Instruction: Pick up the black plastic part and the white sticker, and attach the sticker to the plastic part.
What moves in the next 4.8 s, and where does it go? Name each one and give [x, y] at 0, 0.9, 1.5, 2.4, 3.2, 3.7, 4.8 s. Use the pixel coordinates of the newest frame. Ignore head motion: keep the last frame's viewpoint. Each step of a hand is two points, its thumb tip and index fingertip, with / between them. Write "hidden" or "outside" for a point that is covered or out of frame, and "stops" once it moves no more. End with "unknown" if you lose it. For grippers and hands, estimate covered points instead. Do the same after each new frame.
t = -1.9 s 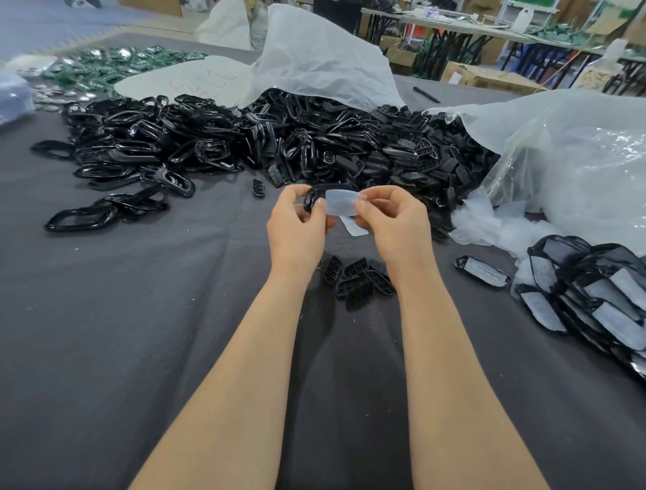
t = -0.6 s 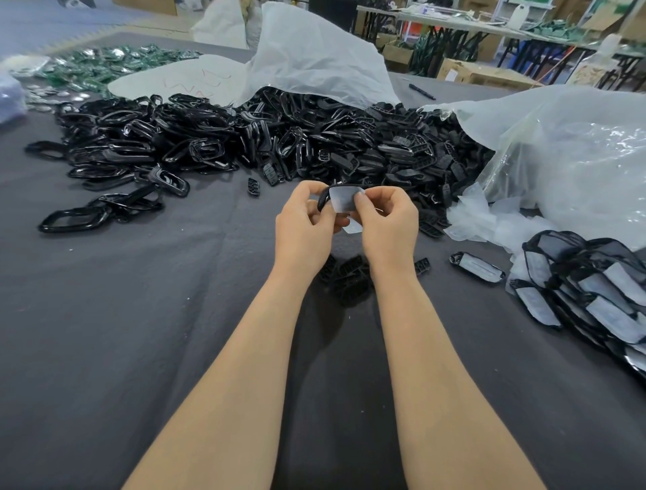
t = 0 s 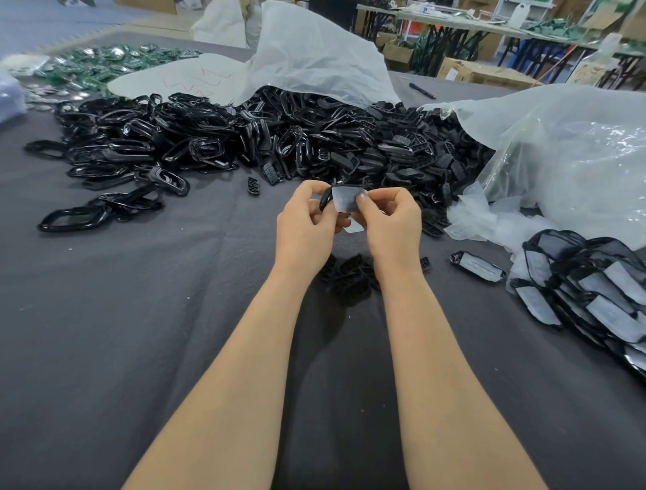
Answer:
left hand: [335, 200]/[338, 190] [319, 189]/[330, 190] [325, 200]/[321, 188] [333, 200]/[328, 190] [328, 196]/[328, 195] [331, 199]/[331, 195] [327, 209]/[327, 192]
right hand: [361, 197]/[365, 197] [359, 196]/[364, 191] [355, 205]/[359, 192] [354, 199]/[354, 201] [347, 201]/[346, 200] [352, 207]/[356, 197] [349, 212]/[354, 200]

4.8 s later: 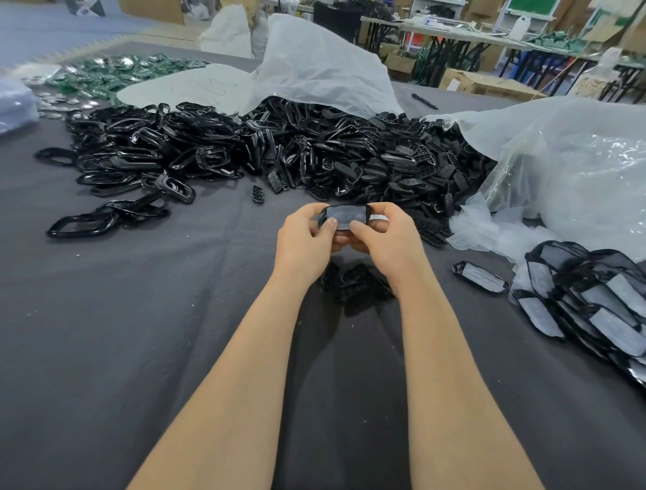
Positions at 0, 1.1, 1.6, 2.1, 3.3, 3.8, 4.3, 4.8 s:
black plastic buckle with insert: [344, 216] [347, 218] [342, 217] [339, 219] [344, 218] [364, 212] [628, 282] [602, 265]
translucent white sticker: [345, 216] [348, 218] [344, 217] [341, 219] [345, 218] [365, 212] [629, 284] [602, 269]
left hand: [331, 218]/[330, 202] [334, 225]/[346, 207] [328, 209]/[336, 206] [322, 211]/[331, 215] [332, 222]/[339, 207] [351, 214]/[346, 205] [608, 271]/[591, 266] [590, 254]/[572, 242]
right hand: [352, 222]/[357, 209] [361, 218]/[360, 212] [356, 216]/[357, 213] [352, 216]/[351, 213] [361, 227]/[356, 214] [380, 216]/[384, 200] outside [628, 273]/[634, 266]

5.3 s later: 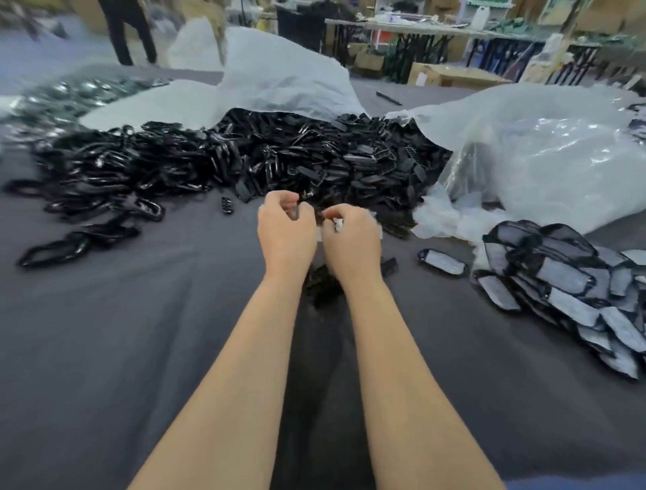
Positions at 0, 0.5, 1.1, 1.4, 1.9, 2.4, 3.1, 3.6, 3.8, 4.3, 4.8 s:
black plastic oval frame: hidden hidden hidden hidden [267, 183] [306, 217] [279, 213] [282, 212] [284, 211] [290, 213] [295, 215]
black plastic insert: [317, 278] [317, 278] [317, 278] [317, 278] [317, 278] [317, 278] [297, 288] [296, 271] [290, 251] [302, 217] [302, 221]
left hand: [301, 201]/[299, 195] [211, 209]/[208, 201] [216, 195]/[214, 187] [219, 196]/[219, 188] [229, 178]/[230, 180] [288, 217]/[295, 213] [262, 217]/[269, 213] [265, 215]/[268, 209] [266, 213]/[269, 205] [275, 213]/[278, 201] [276, 214]/[283, 204]
right hand: [331, 217]/[322, 212] [243, 212]/[230, 204] [246, 198]/[260, 185] [243, 200]/[251, 187] [260, 178]/[274, 173] [312, 209]/[317, 209] [287, 281]/[306, 268] [287, 269]/[311, 263] [291, 256]/[300, 252] [321, 215]/[317, 211] [321, 211]/[312, 209]

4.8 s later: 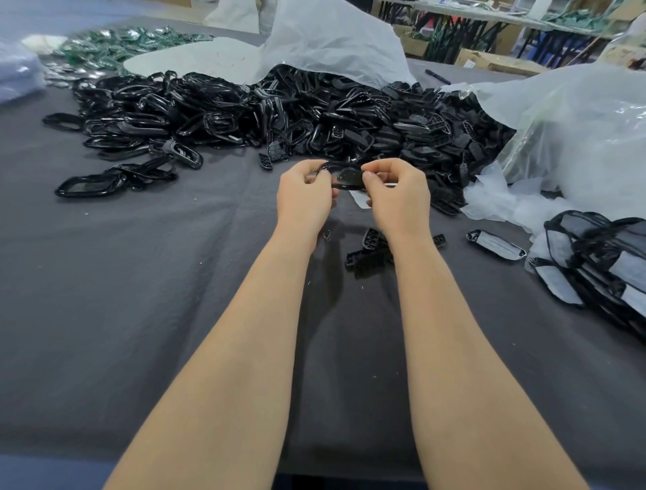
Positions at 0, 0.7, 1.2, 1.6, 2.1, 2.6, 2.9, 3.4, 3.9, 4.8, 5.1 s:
black plastic oval frame: [340, 175] [338, 172] [348, 172] [354, 170] [348, 177] [326, 158] [326, 157] [331, 161] stops
black plastic insert: [351, 178] [374, 166] [352, 173] [355, 170] [351, 177] [329, 155] [329, 154] [334, 159] [337, 162] [335, 159] [330, 159]
translucent white sticker: [360, 199] [360, 199] [360, 199] [360, 199] [360, 199] [360, 199] [367, 184] [380, 154] [390, 152] [387, 150] [351, 157]
left hand: [319, 172]/[329, 161] [316, 176]/[320, 162] [327, 169]/[331, 159] [339, 170]/[343, 162] [340, 171]/[339, 167] [311, 159]/[309, 151] [311, 159]/[305, 150] [317, 160]/[310, 152] [319, 163]/[313, 154] [317, 164]/[313, 150] [319, 164]/[318, 147]
right hand: [369, 173]/[360, 170] [373, 169]/[380, 153] [365, 165]/[365, 167] [366, 168]/[379, 160] [366, 170]/[375, 169] [375, 184]/[371, 178] [381, 185]/[371, 187] [379, 163]/[378, 162] [399, 149]/[388, 162] [382, 159]/[382, 155] [364, 160]/[361, 149]

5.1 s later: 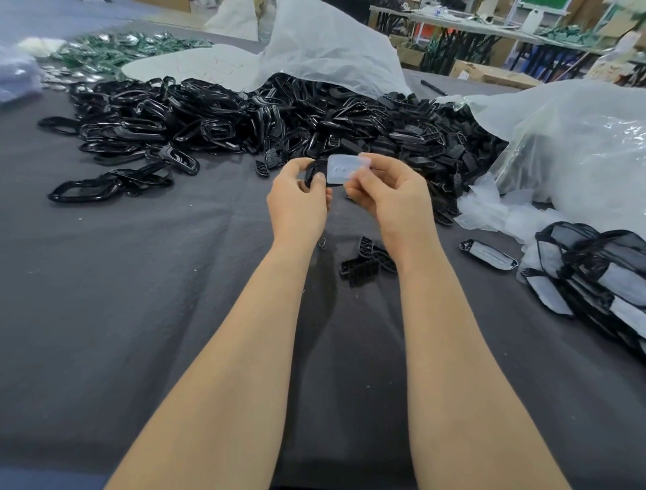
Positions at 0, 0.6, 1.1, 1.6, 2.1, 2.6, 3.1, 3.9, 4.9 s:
black plastic oval frame: [325, 172] [345, 171] [352, 172] [349, 177] [352, 177] [350, 176] [351, 177] [351, 180] [346, 179]
translucent white sticker: [347, 169] [360, 173] [359, 174] [355, 178] [357, 178] [355, 176] [356, 178] [354, 180] [347, 177]
left hand: [315, 174]/[315, 158] [339, 176]/[346, 161] [337, 177]/[346, 162] [334, 181]/[341, 159] [335, 182]/[339, 160] [336, 178]/[341, 159] [336, 181]/[343, 161] [341, 180]/[342, 167] [342, 182]/[342, 172]
right hand: [360, 171]/[357, 161] [367, 171]/[370, 176] [365, 175]/[369, 170] [363, 180]/[360, 181] [365, 182]/[360, 181] [364, 179]/[360, 180] [363, 180]/[359, 183] [365, 179]/[357, 177] [361, 176]/[366, 170]

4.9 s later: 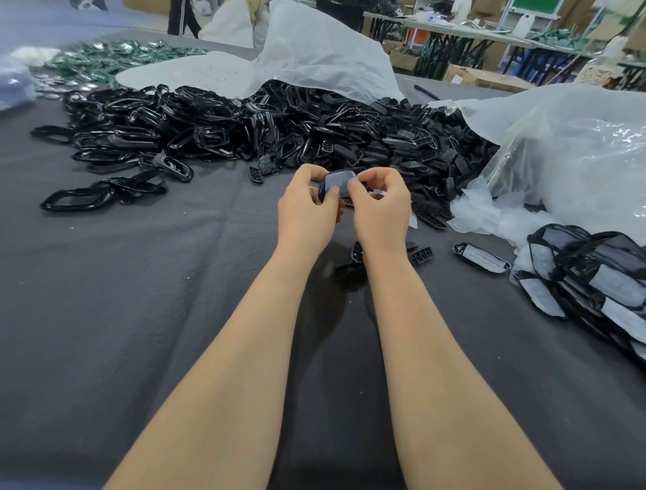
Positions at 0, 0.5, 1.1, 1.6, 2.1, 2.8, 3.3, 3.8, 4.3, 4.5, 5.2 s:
black plastic oval frame: [338, 185] [323, 171] [319, 177] [320, 171] [337, 183] [342, 183] [342, 187] [338, 187] [342, 187] [347, 186] [345, 181]
translucent white sticker: [339, 183] [323, 172] [321, 175] [315, 176] [343, 180] [344, 182] [345, 186] [341, 187] [345, 187] [350, 186] [348, 180]
left hand: [334, 187]/[335, 178] [317, 178]/[316, 167] [320, 177]/[319, 167] [314, 179]/[312, 169] [334, 187]/[336, 175] [337, 189]/[335, 173] [340, 188]/[336, 176] [332, 185]/[332, 176] [337, 185]/[333, 173] [338, 191]/[337, 172] [335, 186]/[331, 176]
right hand: [354, 182]/[358, 176] [338, 184]/[338, 181] [338, 177]/[333, 175] [335, 185]/[329, 182] [359, 178]/[357, 179] [356, 180]/[362, 176] [359, 185]/[356, 186] [347, 189]/[347, 190] [357, 188]/[348, 189] [361, 188]/[350, 188] [358, 177]/[363, 164]

